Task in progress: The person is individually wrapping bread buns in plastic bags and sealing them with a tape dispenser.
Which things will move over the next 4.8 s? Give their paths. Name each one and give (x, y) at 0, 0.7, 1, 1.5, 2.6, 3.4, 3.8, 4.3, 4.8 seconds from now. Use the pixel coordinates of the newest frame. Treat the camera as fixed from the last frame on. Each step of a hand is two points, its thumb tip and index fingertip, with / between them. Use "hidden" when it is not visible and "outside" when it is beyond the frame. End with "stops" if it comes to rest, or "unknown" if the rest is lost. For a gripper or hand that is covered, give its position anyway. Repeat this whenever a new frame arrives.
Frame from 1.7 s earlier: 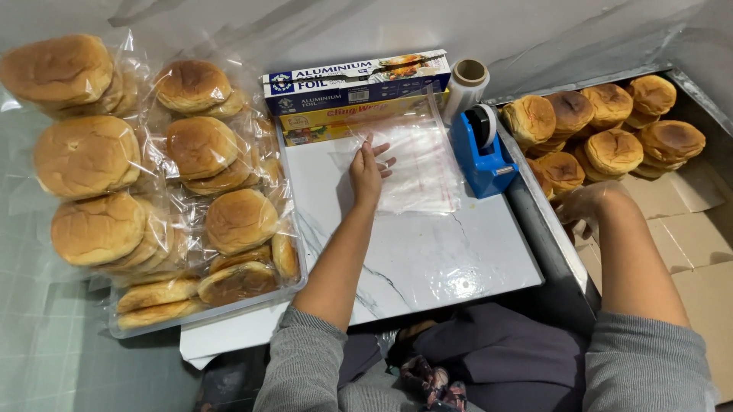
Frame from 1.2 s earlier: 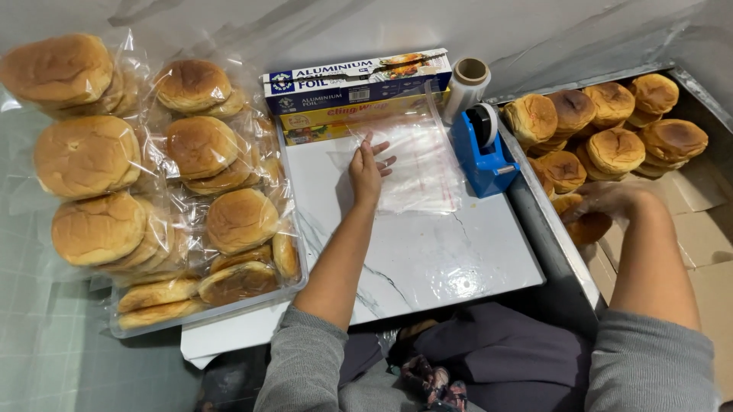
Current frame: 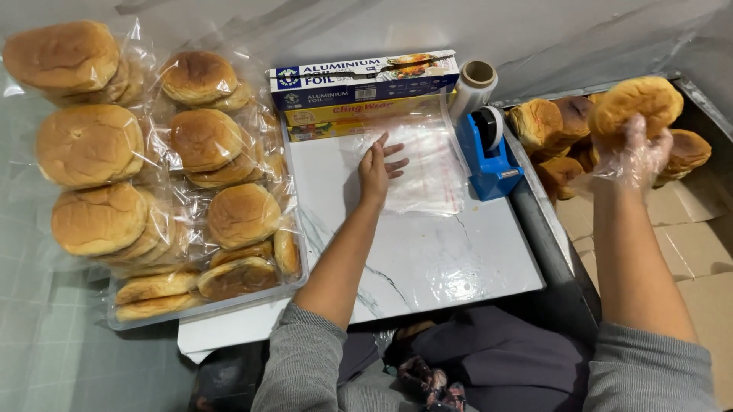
golden bread bun: (633, 111) (469, 162) (457, 156) (436, 166) (410, 139) (439, 184) (434, 180) (443, 175) (424, 166)
clear plastic bag: (407, 137) (417, 156) (435, 162) (436, 170) (420, 131) (438, 176) (436, 175) (441, 172) (426, 167)
left hand: (375, 143)/(386, 133) (404, 148)/(412, 146) (435, 176)/(424, 145) (439, 195)/(423, 149) (407, 144)/(399, 134) (428, 158)/(431, 148) (408, 144)/(420, 146) (411, 146)/(413, 150) (400, 149)/(399, 156)
right hand: (639, 119)/(658, 118) (475, 158)/(478, 147) (458, 163)/(460, 147) (450, 182)/(459, 164) (487, 151)/(498, 130) (447, 184)/(453, 155) (464, 154)/(462, 153) (485, 153)/(481, 151) (451, 172)/(457, 165)

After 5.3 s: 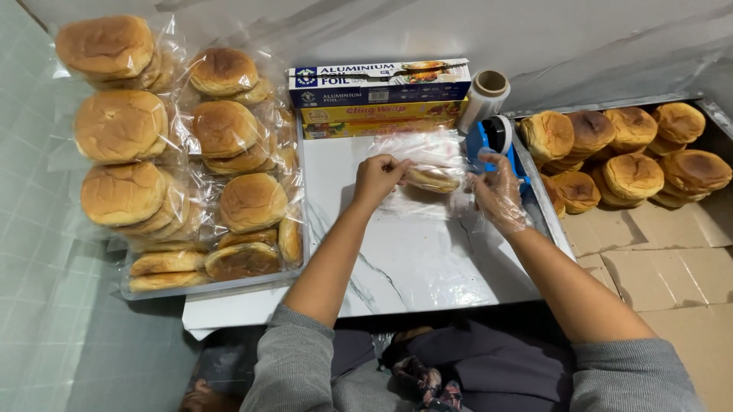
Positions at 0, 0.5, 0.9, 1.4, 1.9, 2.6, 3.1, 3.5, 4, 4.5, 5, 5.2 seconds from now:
golden bread bun: (432, 180) (427, 181) (419, 177) (426, 178) (443, 147) (432, 153) (438, 141) (401, 165) (408, 181) (417, 194) (415, 188) (416, 186)
clear plastic bag: (432, 181) (427, 182) (420, 179) (423, 179) (440, 152) (431, 155) (436, 144) (402, 167) (411, 183) (418, 196) (417, 190) (418, 188)
left hand: (410, 163)/(405, 174) (393, 182)/(391, 166) (394, 180)/(393, 166) (395, 170)/(395, 161) (401, 180)/(406, 166) (398, 194)/(397, 189) (403, 179)/(402, 162) (398, 166)/(390, 151) (408, 181)/(406, 162) (420, 192)/(420, 158) (421, 196)/(417, 169) (421, 195)/(416, 173)
right hand: (468, 178)/(477, 160) (462, 190)/(461, 183) (425, 206)/(421, 187) (432, 203)/(429, 181) (446, 165)/(450, 149) (441, 171)/(444, 149) (436, 152)/(447, 135) (415, 165)/(412, 152) (418, 159)/(421, 137) (428, 171)/(430, 162) (441, 162)/(445, 154) (445, 157)/(448, 154)

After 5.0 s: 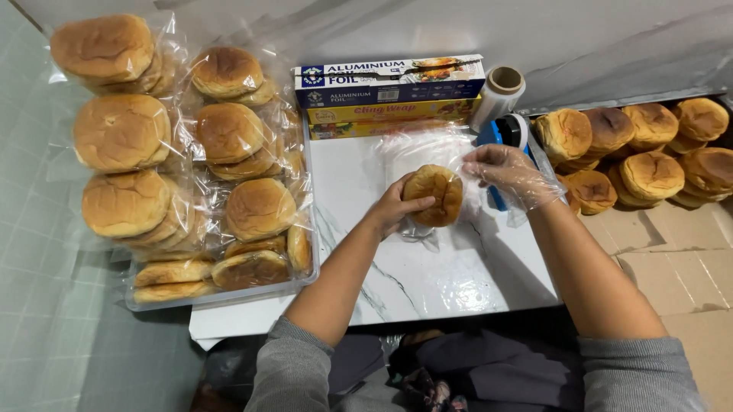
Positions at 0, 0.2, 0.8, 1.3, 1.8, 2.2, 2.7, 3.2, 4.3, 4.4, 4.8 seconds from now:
golden bread bun: (433, 196) (433, 194) (425, 179) (418, 173) (434, 189) (436, 193) (438, 196) (446, 213) (291, 84) (206, 15) (225, 39)
clear plastic bag: (435, 198) (436, 196) (426, 180) (420, 171) (436, 190) (440, 192) (441, 197) (448, 211) (293, 80) (204, 21) (229, 40)
left hand: (440, 205)/(434, 176) (440, 204)/(434, 179) (432, 189)/(421, 169) (421, 178)/(410, 164) (441, 202)/(430, 176) (443, 206)/(433, 178) (445, 206)/(438, 181) (450, 226)/(447, 184) (292, 94)/(267, 103) (214, 18)/(96, 3) (224, 35)/outside
right hand: (461, 169)/(464, 160) (464, 163)/(467, 160) (443, 196)/(446, 168) (453, 208)/(453, 198) (448, 167)/(451, 157) (466, 151)/(472, 141) (479, 145)/(476, 137) (487, 152)/(481, 138) (485, 163)/(496, 165) (469, 195)/(472, 207) (457, 196)/(461, 210)

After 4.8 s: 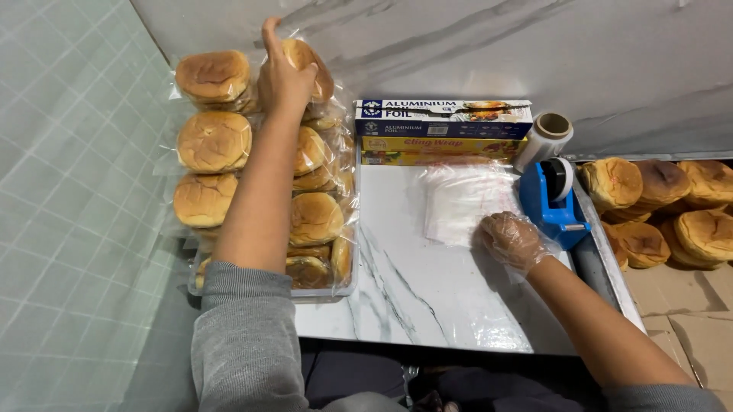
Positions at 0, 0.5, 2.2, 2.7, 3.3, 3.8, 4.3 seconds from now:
golden bread bun: (302, 72) (308, 86) (303, 91) (307, 81) stops
clear plastic bag: (306, 73) (310, 85) (305, 91) (309, 79) stops
clear plastic bag: hidden hidden hidden hidden (469, 202) (483, 204) (498, 207)
left hand: (305, 69)/(277, 25) (314, 80)/(301, 58) (356, 77)/(327, 51) (480, 202)/(485, 188) (480, 226)/(485, 210) (481, 204)/(495, 193) (479, 203)/(477, 180)
right hand: (496, 229)/(500, 243) (487, 228)/(490, 235) (482, 232)/(484, 241) (484, 239)/(487, 228) (496, 236)/(495, 229) (509, 196)/(501, 199) (523, 201)/(525, 189)

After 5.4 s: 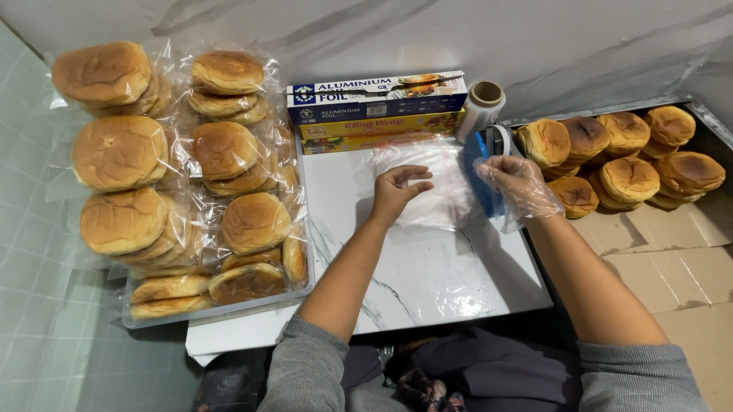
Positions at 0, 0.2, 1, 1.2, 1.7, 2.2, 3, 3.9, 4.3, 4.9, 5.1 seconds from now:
clear plastic bag: (449, 183) (449, 183) (442, 183) (443, 183) (443, 190) (439, 206) (443, 198) (444, 201) (442, 207) (429, 188) (413, 158)
left hand: (436, 185)/(427, 169) (438, 184)/(431, 176) (422, 175)/(423, 167) (419, 173)/(424, 168) (428, 190)/(431, 168) (433, 206)/(439, 176) (440, 218)/(442, 169) (422, 170)/(429, 158) (436, 181)/(448, 172) (406, 163)/(426, 157) (379, 153)/(399, 145)
right hand: (472, 166)/(479, 168) (473, 167)/(472, 166) (480, 168)/(460, 169) (488, 161)/(452, 163) (461, 195)/(439, 170) (456, 203)/(434, 180) (469, 183)/(448, 148) (459, 183)/(439, 151) (442, 202)/(426, 191) (438, 188)/(422, 195) (495, 170)/(490, 166)

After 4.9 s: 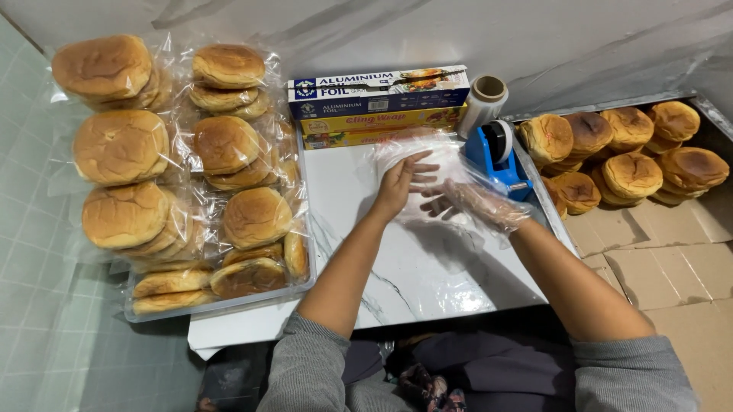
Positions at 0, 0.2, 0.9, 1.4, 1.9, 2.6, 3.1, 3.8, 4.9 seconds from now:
golden bread bun: (631, 175) (631, 175) (632, 173) (616, 174) (621, 131) (479, 169) (450, 175) (421, 163) (447, 181)
clear plastic bag: (433, 183) (416, 152) (414, 151) (414, 151) (415, 153) (429, 163) (443, 176) (430, 157) (447, 169)
left hand: (409, 157)/(430, 151) (383, 147)/(403, 139) (380, 147)/(396, 140) (379, 147)/(398, 139) (378, 147)/(394, 142) (413, 155)/(420, 147) (445, 193)/(429, 150) (423, 163)/(413, 152) (422, 164)/(427, 149)
right hand: (442, 183)/(426, 189) (500, 165)/(494, 160) (619, 226)/(630, 187) (620, 171)/(626, 172) (629, 131)/(621, 133) (480, 167)/(485, 146) (455, 179)/(461, 158) (506, 133)/(487, 154) (452, 181)/(460, 157)

